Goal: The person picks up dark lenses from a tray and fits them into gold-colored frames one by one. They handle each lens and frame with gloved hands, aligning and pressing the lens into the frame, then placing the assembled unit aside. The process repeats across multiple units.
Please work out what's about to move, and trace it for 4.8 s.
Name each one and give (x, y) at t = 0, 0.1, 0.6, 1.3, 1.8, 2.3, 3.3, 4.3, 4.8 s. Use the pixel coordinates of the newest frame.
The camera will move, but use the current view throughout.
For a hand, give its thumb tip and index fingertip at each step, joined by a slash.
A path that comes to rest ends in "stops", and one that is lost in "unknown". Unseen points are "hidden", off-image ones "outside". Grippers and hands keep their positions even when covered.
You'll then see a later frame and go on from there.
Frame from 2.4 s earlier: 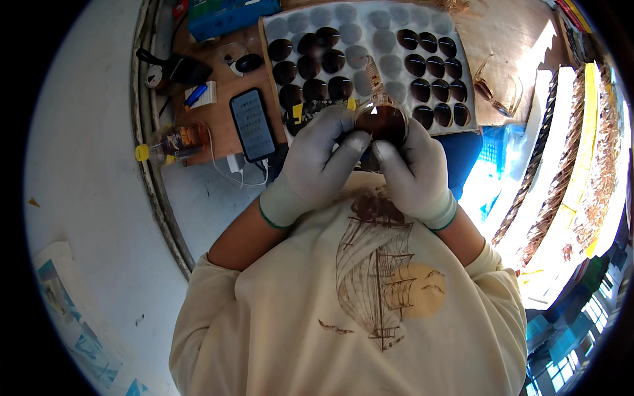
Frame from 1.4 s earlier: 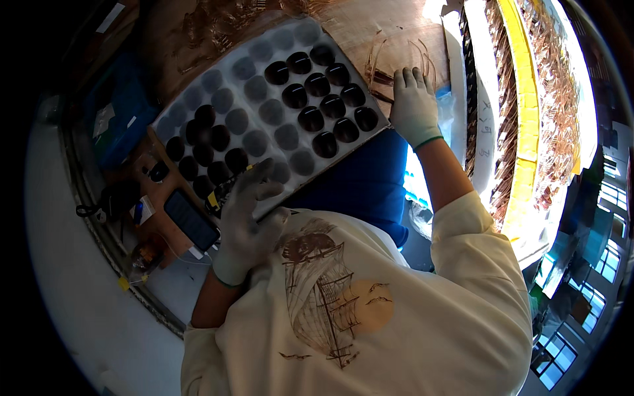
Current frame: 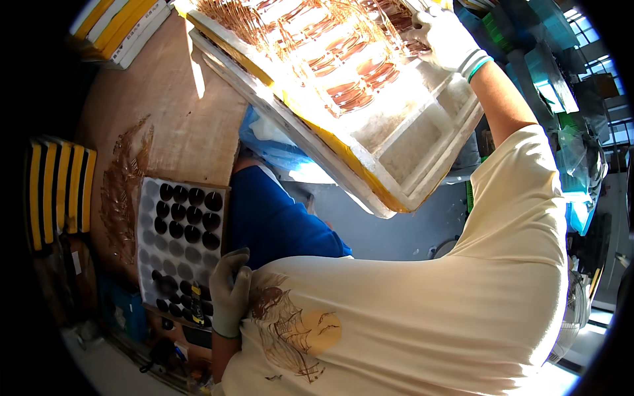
gold sunglasses frame: hidden hidden hidden hidden hidden hidden (159, 294) (194, 315) (196, 313)
dark lens: (161, 289) (161, 289) (161, 289) (161, 289) (164, 286) (161, 289) (176, 294) (191, 321) (191, 321)
left hand: (244, 269)/(245, 256) (246, 270)/(247, 257) (237, 278)/(238, 267) (222, 339)/(217, 327) (213, 336)/(208, 326) (158, 295)/(156, 287) (170, 304)/(162, 294) (202, 332)/(204, 320) (204, 327)/(207, 323)
right hand: (425, 52)/(411, 32) (426, 52)/(412, 25) (393, 27)/(393, 5) (175, 285)/(172, 278) (171, 283)/(162, 270) (168, 286)/(163, 277) (193, 283)/(180, 282) (197, 311)/(203, 310) (194, 308)/(200, 311)

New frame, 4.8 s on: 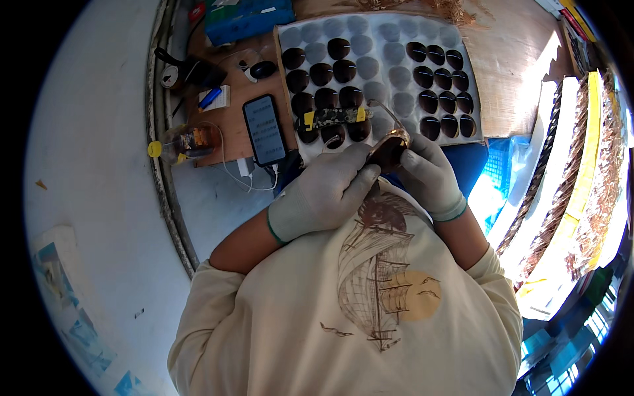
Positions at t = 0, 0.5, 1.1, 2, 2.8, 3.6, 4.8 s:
gold sunglasses frame: (386, 148) (385, 148) (386, 151) (401, 139) (476, 124) (398, 149) (396, 149)
dark lens: (389, 152) (386, 153) (382, 156) (401, 145) (485, 132) (411, 185) (393, 179)
dark lens: (416, 51) (416, 51) (416, 51) (416, 51) (415, 50) (398, 143) (401, 152)
left hand: (373, 169)/(369, 165) (371, 172)/(376, 163) (363, 178)/(372, 162) (382, 167)/(380, 122) (415, 55)/(400, 39) (378, 145)/(387, 128) (382, 162)/(390, 151)
right hand: (404, 152)/(383, 150) (405, 149)/(381, 151) (397, 169)/(383, 164) (399, 163)/(403, 160) (471, 148)/(482, 111) (407, 168)/(395, 155) (398, 172)/(387, 149)

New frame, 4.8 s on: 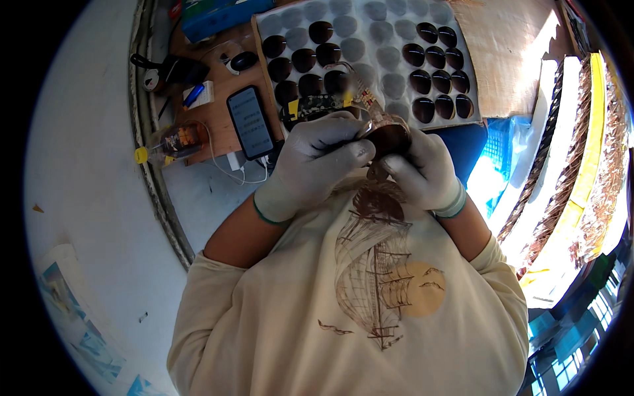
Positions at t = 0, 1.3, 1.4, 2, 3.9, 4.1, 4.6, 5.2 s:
gold sunglasses frame: (384, 137) (376, 123) (380, 121) (457, 68) (498, 74) stops
gold sunglasses frame: hidden hidden hidden hidden outside outside (311, 124) (334, 117)
dark lens: (378, 171) hidden hidden hidden (501, 88) stops
dark lens: (388, 141) (380, 129) (383, 128) (460, 70) (491, 60) stops
dark lens: (320, 32) (320, 32) (320, 32) (320, 32) (318, 31) (316, 37) (343, 55) (392, 104)
left hand: (366, 153)/(376, 139) (363, 141)/(363, 121) (367, 141)/(366, 120) (428, 63)/(421, 41) outside outside (307, 170)/(315, 139) (327, 156)/(341, 126)
right hand: (386, 161)/(374, 137) (377, 150)/(382, 128) (380, 150)/(385, 128) (451, 87)/(460, 84) (322, 41)/(325, 29) (322, 45)/(327, 34) (341, 55)/(342, 50) (402, 112)/(403, 105)

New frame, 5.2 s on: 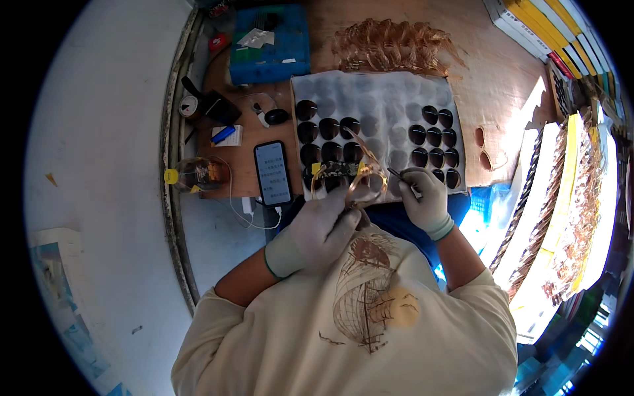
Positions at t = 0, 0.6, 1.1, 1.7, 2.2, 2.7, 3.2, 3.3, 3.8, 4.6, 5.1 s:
gold sunglasses frame: (361, 184) (376, 188) (380, 200) (369, 196) (381, 210) (385, 205) (386, 205) (384, 207) (370, 196) (387, 195) (404, 191)
dark lens: (398, 176) (383, 194) (382, 203) (372, 198) (383, 216) (386, 209) (389, 209) (385, 211) (371, 197) (387, 198) (408, 194)
left hand: (352, 213)/(364, 191) (366, 209)/(365, 201) (366, 216)/(368, 212) (360, 211)/(356, 203) (365, 231)/(366, 216) (368, 225)/(373, 210) (367, 227)/(365, 219) (365, 231)/(360, 222) (359, 213)/(362, 206) (374, 219)/(373, 189) (387, 213)/(395, 180)
right hand: (404, 183)/(406, 177) (393, 200)/(397, 183) (399, 206)/(381, 205) (381, 206)/(373, 207) (411, 196)/(374, 194) (396, 214)/(378, 206) (395, 225)/(383, 213) (393, 228)/(379, 216) (380, 211)/(371, 211) (393, 216)/(390, 217) (411, 202)/(432, 164)

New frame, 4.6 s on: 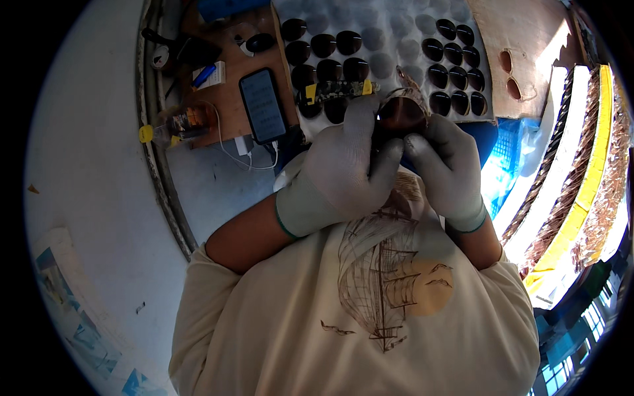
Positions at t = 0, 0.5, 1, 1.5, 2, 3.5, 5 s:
gold sunglasses frame: (401, 113) (428, 109) (493, 115) (482, 94) (425, 128) (386, 124) (402, 121)
dark lens: (401, 116) (424, 113) (492, 127) (483, 110) (420, 172) hidden hidden
dark lens: (446, 30) (446, 30) (446, 29) (425, 103) (418, 129) (388, 129) (403, 128)
left hand: (386, 145)/(382, 105) (403, 138)/(410, 94) (448, 41)/(430, 21) (412, 97)/(404, 88) (392, 124)/(400, 110) (375, 98)/(396, 117) (392, 142)/(401, 116)
right hand: (411, 141)/(407, 143) (433, 124)/(458, 77) (491, 147)/(498, 114) (468, 131)/(470, 97) (430, 156)/(409, 137) (397, 143)/(394, 127) (400, 160)/(392, 128)

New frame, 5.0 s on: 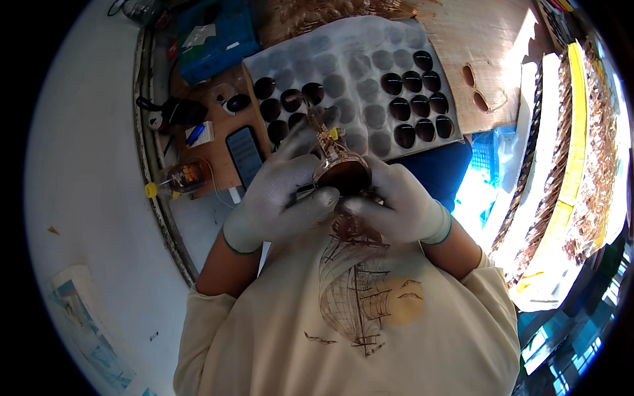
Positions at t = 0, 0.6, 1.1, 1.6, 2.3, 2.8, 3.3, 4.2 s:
gold sunglasses frame: (342, 173) (480, 82) (476, 86) stops
gold sunglasses frame: hidden hidden hidden hidden (323, 145) (374, 198) (347, 145) (336, 156)
dark lens: (265, 87) (265, 87) (265, 87) (265, 87) (319, 115) (370, 148) (344, 148) (333, 162)
left hand: (335, 192)/(343, 167) (343, 164)/(344, 138) (299, 82)/(301, 71) (288, 15)/(284, 20) (313, 173)/(316, 158) (373, 217)/(380, 206) (337, 173)/(339, 155) (316, 175)/(332, 167)
right hand: (349, 204)/(341, 177) (474, 86)/(477, 83) (474, 102)/(473, 93) (289, 104)/(292, 96) (317, 128)/(322, 114) (384, 161)/(382, 150) (362, 151)/(363, 126) (351, 166)/(343, 170)

